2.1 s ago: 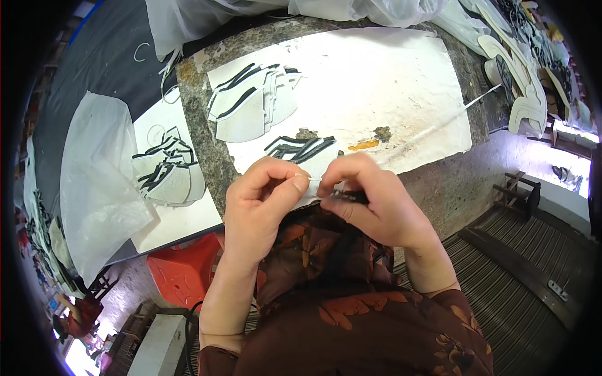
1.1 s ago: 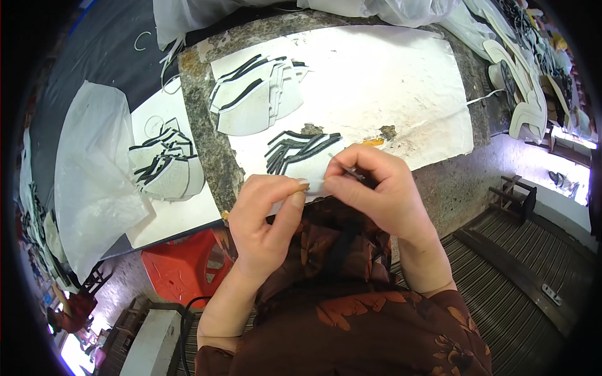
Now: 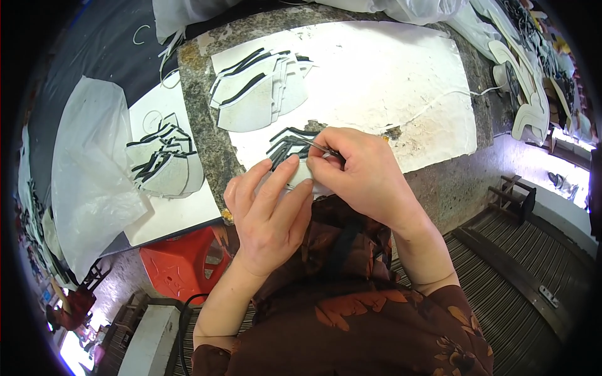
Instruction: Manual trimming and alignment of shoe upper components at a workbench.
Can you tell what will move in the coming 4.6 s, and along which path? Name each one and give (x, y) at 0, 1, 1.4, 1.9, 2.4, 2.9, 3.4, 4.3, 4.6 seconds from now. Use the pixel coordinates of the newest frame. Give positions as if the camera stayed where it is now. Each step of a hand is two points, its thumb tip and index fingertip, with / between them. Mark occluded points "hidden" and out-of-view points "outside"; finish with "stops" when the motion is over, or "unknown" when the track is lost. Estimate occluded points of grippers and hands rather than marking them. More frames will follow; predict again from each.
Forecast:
black thread snips: (329, 151) (344, 148) (352, 142) (359, 130) (365, 128) (360, 131) (383, 150) (373, 163) (370, 136)
thin white tape strip: (419, 113) (424, 112) (425, 110) (428, 108) (427, 108) (430, 107) (445, 116) (451, 115) (452, 103)
grey black-edged shoe panel with dot: (301, 173) (301, 173) (301, 173) (301, 173) (301, 173) (301, 173) (323, 177) (321, 204) (313, 177)
left hand: (302, 197)/(305, 183) (306, 192)/(306, 163) (305, 192)/(310, 161) (306, 191)/(321, 158) (307, 192)/(331, 151) (308, 194)/(325, 152) (309, 191)/(309, 157) (327, 180)/(331, 173) (319, 150)/(322, 144)
right hand: (315, 159)/(323, 155) (335, 150)/(341, 146) (343, 146)/(346, 145) (349, 133)/(354, 132) (354, 132)/(357, 131) (350, 134)/(352, 131) (356, 162)/(355, 162) (367, 171)/(351, 147) (360, 143)/(342, 126)

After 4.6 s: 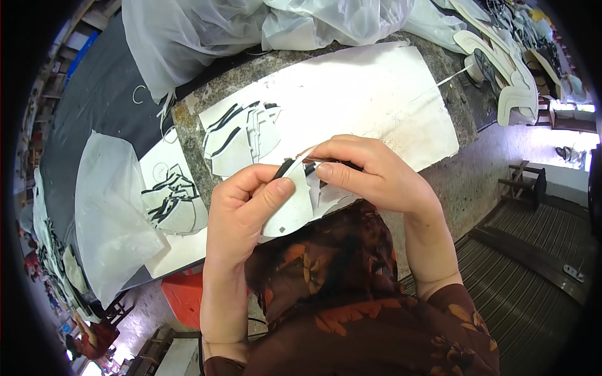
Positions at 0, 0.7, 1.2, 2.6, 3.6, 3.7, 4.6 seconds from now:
black thread snips: (331, 163) (310, 148) (305, 148) (335, 150) (354, 136) (355, 137) (349, 170)
thin white tape strip: (404, 113) (401, 104) (402, 101) (396, 98) (393, 98) (393, 99) (401, 114)
grey black-edged shoe panel with dot: (290, 205) (285, 200) (284, 197) (295, 207) (241, 141) stops
grey black-edged shoe panel: (327, 196) (327, 196) (327, 196) (327, 196) (327, 196) (327, 196) (295, 198)
left hand: (288, 183)/(292, 177) (285, 179)/(291, 163) (281, 175)/(287, 161) (296, 185)/(299, 176) (225, 132)/(216, 115) (215, 131)/(204, 113) (277, 222)/(288, 201)
right hand: (321, 171)/(308, 158) (314, 147)/(302, 160) (309, 150)/(298, 162) (301, 171)/(305, 164) (333, 147)/(322, 148) (334, 148)/(323, 149) (332, 180)/(331, 165)

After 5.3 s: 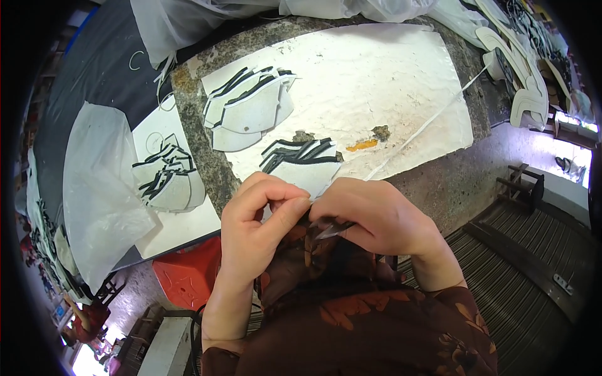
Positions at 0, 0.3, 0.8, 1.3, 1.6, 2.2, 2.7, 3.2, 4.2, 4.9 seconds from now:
black thread snips: (334, 228) (348, 195) (334, 180) (307, 165) (306, 167) (306, 166) (303, 166) (311, 164) (338, 142) (344, 136)
thin white tape strip: (414, 135) (415, 133) (416, 133) (412, 120) (414, 119) (415, 117) (416, 117) (415, 119) (422, 114) (430, 111)
left hand: (306, 203)/(302, 197) (295, 205)/(296, 192) (298, 209)/(305, 190) (296, 202)/(296, 190) (293, 201)/(294, 189) (295, 197)/(295, 187) (292, 198)/(290, 190) (296, 197)/(296, 186) (292, 196)/(301, 166) (292, 195)/(311, 162)
right hand: (331, 230)/(319, 211) (330, 204)/(329, 191) (310, 182)/(316, 179) (300, 169)/(307, 161) (302, 170)/(306, 160) (299, 169)/(307, 164) (301, 169)/(305, 161) (309, 168)/(313, 162) (331, 144)/(338, 142) (335, 140)/(344, 137)

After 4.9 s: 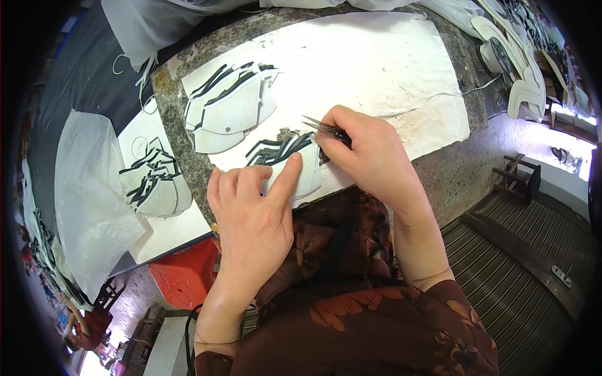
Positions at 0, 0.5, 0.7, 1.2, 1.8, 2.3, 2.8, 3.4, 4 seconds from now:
black thread snips: (332, 132) (351, 136) (346, 142) (351, 149) (328, 160) (316, 162) (306, 145) (331, 141) (339, 132)
grey black-edged shoe panel: (303, 174) (303, 174) (299, 174) (298, 187) (281, 212) (291, 212) (289, 209) (296, 208) (290, 204)
left hand: (279, 195)/(297, 161) (273, 193)/(280, 153) (273, 194)/(278, 156) (307, 186)/(296, 170) (281, 180)/(292, 162) (289, 181)/(296, 159) (287, 177)/(295, 156) (301, 184)/(286, 152) (294, 181)/(284, 171)
right hand: (322, 137)/(332, 132) (325, 138)/(324, 130) (322, 158)/(323, 149) (324, 176)/(327, 173) (337, 164)/(323, 151) (323, 166)/(308, 165) (318, 145)/(302, 169) (303, 159)/(301, 165) (308, 146)/(304, 160)

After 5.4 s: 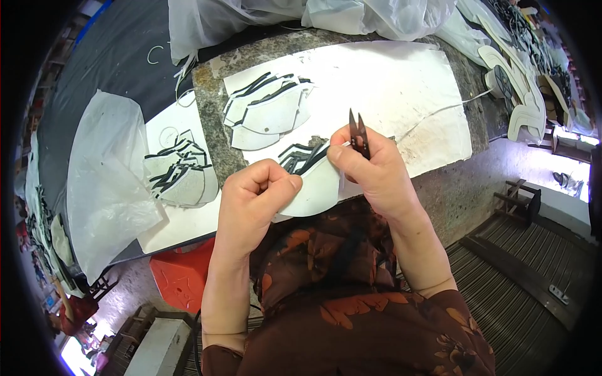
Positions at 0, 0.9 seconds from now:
black thread snips: (358, 136) (374, 129)
thin white tape strip: (425, 118) (419, 90)
grey black-edged shoe panel: (312, 188) (271, 110)
left hand: (296, 180)/(292, 192) (269, 143)/(255, 89)
right hand: (330, 149)/(331, 155) (353, 136)/(345, 130)

